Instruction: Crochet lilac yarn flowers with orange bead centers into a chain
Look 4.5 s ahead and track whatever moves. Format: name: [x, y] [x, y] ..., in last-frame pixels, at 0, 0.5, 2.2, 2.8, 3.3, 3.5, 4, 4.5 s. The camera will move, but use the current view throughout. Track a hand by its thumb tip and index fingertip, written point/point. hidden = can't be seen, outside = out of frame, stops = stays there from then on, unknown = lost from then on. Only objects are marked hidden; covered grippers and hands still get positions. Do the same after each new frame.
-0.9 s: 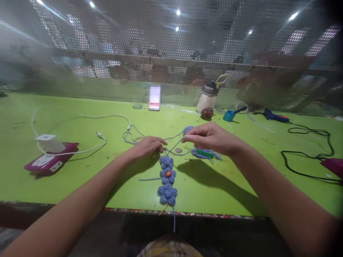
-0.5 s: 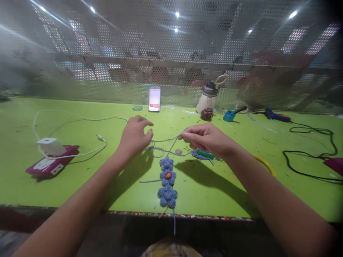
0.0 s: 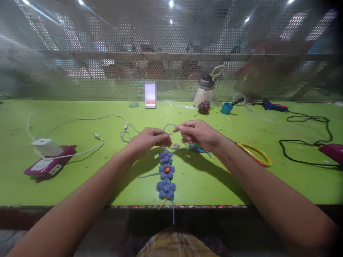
lilac crochet flower chain: [166, 174] [165, 172] [167, 152] [171, 181] [170, 178] [170, 179] [168, 179] [167, 181]
left hand: [171, 136]/[172, 142] [168, 131]/[169, 135] [161, 161]/[168, 153] [170, 188]/[165, 200] [169, 161]/[169, 157] [166, 160]/[167, 158] [153, 168]/[158, 164] [158, 175]/[156, 181]
right hand: [175, 128]/[175, 134] [181, 145]/[181, 150] [170, 153]/[170, 152] [175, 160]/[183, 172] [174, 157]/[183, 168] [178, 153]/[184, 163] [166, 162]/[176, 170] [173, 163]/[175, 169]

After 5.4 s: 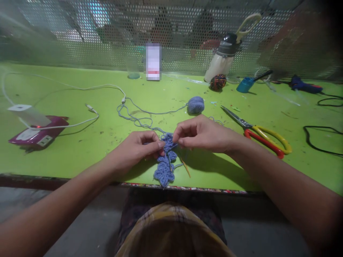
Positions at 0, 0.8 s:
left hand: [167, 144]/[162, 152] [161, 155]/[149, 138]
right hand: [181, 144]/[174, 145] [234, 131]/[231, 134]

